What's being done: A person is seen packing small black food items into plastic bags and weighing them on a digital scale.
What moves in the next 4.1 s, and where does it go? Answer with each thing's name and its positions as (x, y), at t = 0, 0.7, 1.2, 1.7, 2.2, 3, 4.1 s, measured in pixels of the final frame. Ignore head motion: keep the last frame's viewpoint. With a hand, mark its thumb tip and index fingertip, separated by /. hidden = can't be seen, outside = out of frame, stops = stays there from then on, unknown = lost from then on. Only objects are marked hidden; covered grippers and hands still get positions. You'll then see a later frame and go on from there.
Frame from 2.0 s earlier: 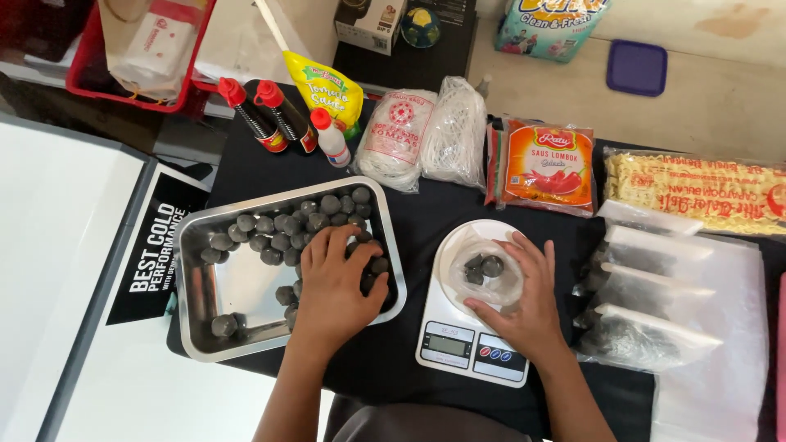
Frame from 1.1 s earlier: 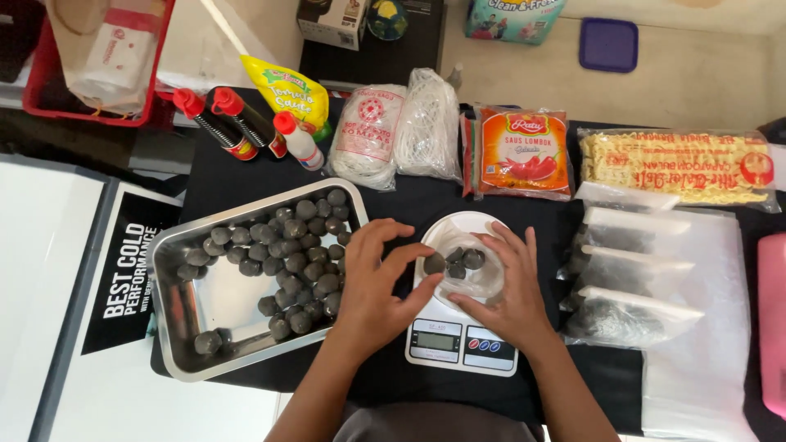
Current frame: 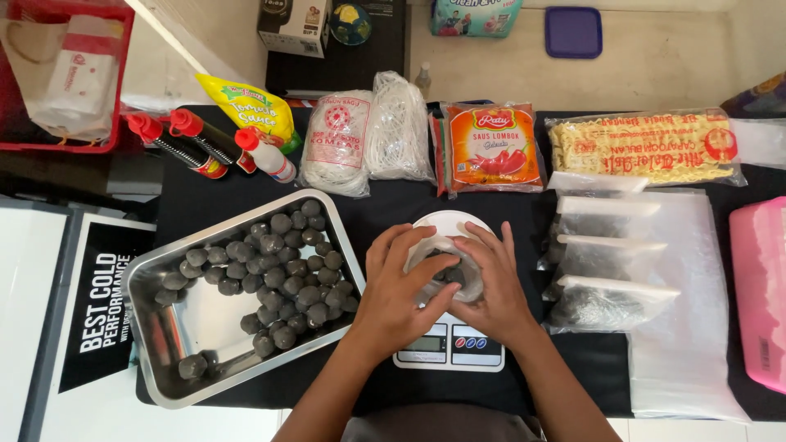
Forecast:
small black food ball: hidden hidden hidden (310, 277) (358, 269) (430, 263) hidden
left hand: (458, 283)/(456, 260) (360, 263)/(355, 242) (301, 307)/(304, 281) (315, 285)/(309, 263) (365, 279)/(353, 254) (443, 267)/(435, 248) (347, 270)/(338, 253)

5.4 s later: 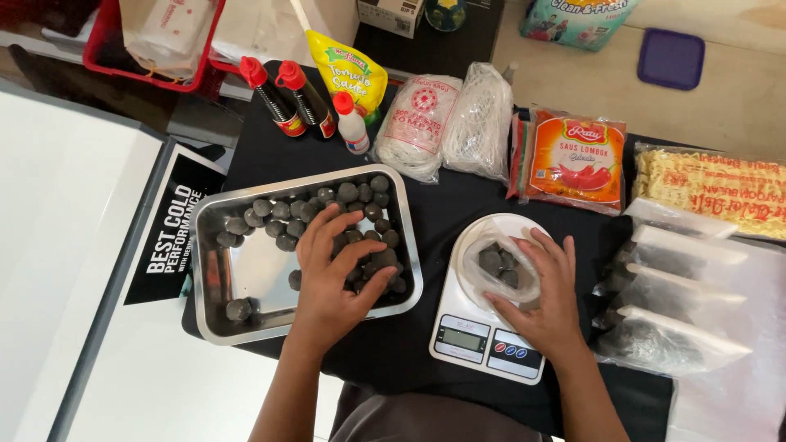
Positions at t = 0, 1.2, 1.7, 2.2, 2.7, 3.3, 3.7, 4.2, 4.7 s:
small black food ball: (384, 259) (500, 270) hidden hidden hidden hidden hidden hidden hidden
small black food ball: hidden hidden hidden hidden (389, 270) (425, 263) (483, 264) stops
left hand: (394, 267)/(383, 249) (516, 285)/(515, 261) (508, 281)/(510, 259) (406, 259)/(401, 239) (393, 283)/(381, 263) (431, 275)/(424, 246) (492, 278)/(481, 252) (497, 281)/(463, 275) (495, 273)/(488, 263)

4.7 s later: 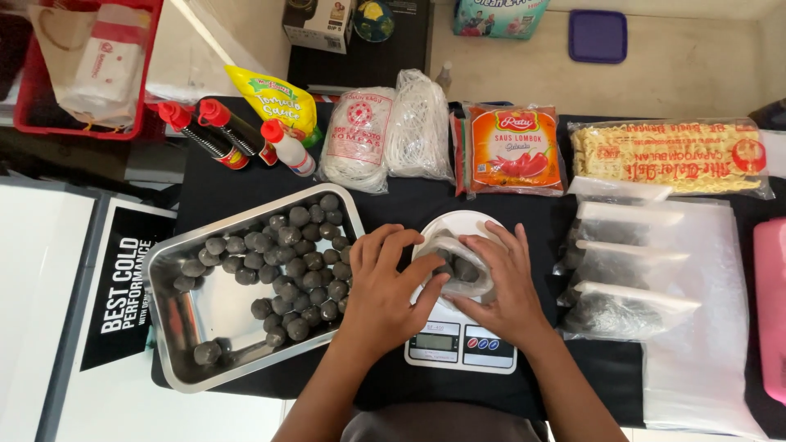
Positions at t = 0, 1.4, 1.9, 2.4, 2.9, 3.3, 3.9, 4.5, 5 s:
small black food ball: hidden (313, 278) (342, 265) (454, 287) (466, 278) (473, 282) stops
left hand: (446, 274)/(438, 266) (312, 285)/(300, 268) (345, 274)/(332, 257) (465, 296)/(451, 278) (474, 283)/(459, 267) (472, 284)/(466, 274) (456, 280)/(456, 268) (348, 265)/(346, 251) (355, 290)/(355, 275)

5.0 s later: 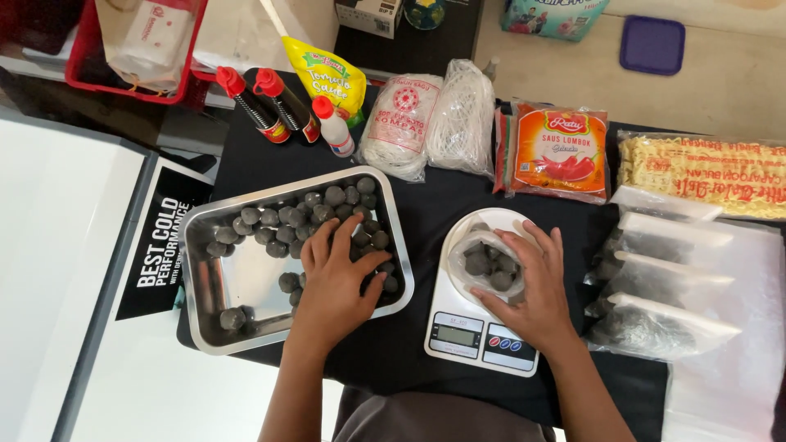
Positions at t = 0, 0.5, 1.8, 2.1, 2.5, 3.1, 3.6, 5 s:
small black food ball: (386, 266) (388, 252) (495, 257) stops
small black food ball: hidden hidden hidden hidden hidden hidden (322, 214) (459, 259)
left hand: (383, 274)/(384, 259) (390, 258)/(385, 244) (496, 266)/(496, 247) (493, 267)/(496, 248) (494, 267)/(496, 249) (384, 230)/(381, 215) (325, 223)/(310, 210) (461, 268)/(457, 249)

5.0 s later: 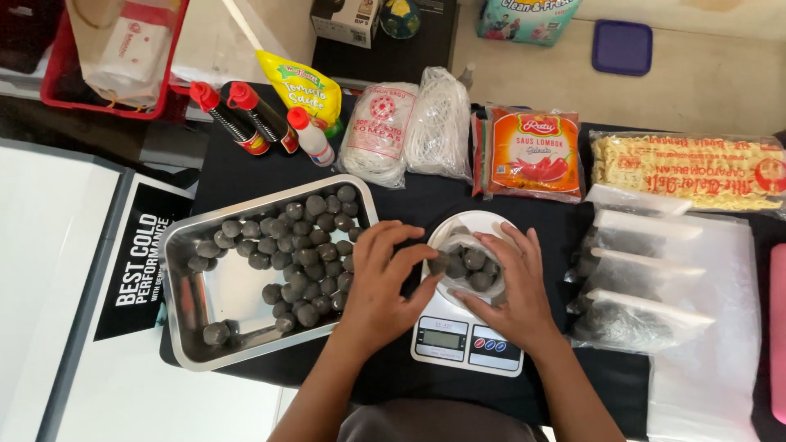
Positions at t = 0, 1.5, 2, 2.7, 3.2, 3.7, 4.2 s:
clear plastic bag: (472, 266) (472, 268) (480, 267) (479, 284) (479, 298) stops
left hand: (440, 272)/(435, 253) (458, 278)/(456, 233) (467, 272)/(459, 239) (447, 268)/(464, 252) (448, 282)/(470, 264) (462, 300)/(482, 281) (442, 294)/(452, 282)
right hand: (453, 295)/(481, 238) (463, 298)/(479, 252) (472, 297)/(504, 248) (524, 279)/(499, 271) (506, 295)/(514, 302) (509, 290)/(514, 293) (526, 305)/(526, 294)

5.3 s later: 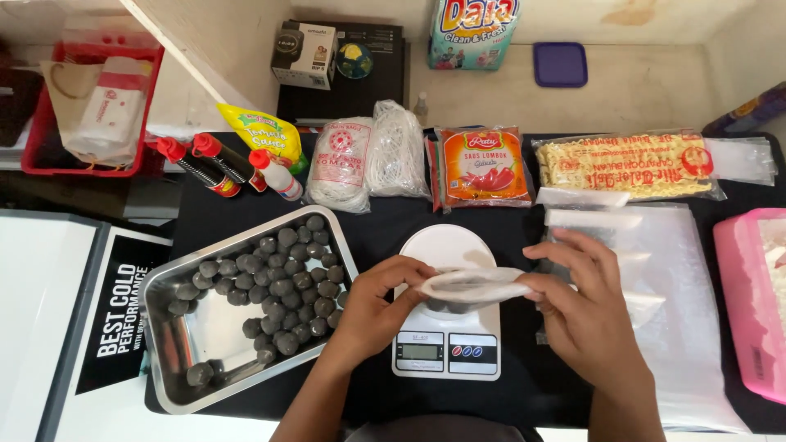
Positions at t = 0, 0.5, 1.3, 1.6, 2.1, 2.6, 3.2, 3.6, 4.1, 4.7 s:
clear plastic bag: (467, 291) (475, 297) (449, 297) (445, 299) (441, 304) (455, 308) (469, 301) (467, 298) (466, 295) (462, 309)
left hand: (427, 288)/(431, 292) (433, 309)/(445, 304) (438, 308)/(432, 278) (435, 301)/(426, 266) (439, 309)/(434, 262) (452, 308)/(453, 314) (451, 303)/(444, 310) (445, 305)/(436, 312) (449, 308)/(446, 309) (445, 305)/(450, 301)
right hand: (542, 285)/(523, 284) (575, 286)/(531, 280) (457, 308)/(466, 307) (459, 315)/(459, 319) (462, 316)/(439, 305) (468, 308)/(457, 305) (525, 282)/(523, 289) (596, 255)/(593, 269) (481, 294)/(497, 276) (500, 302)/(471, 290)

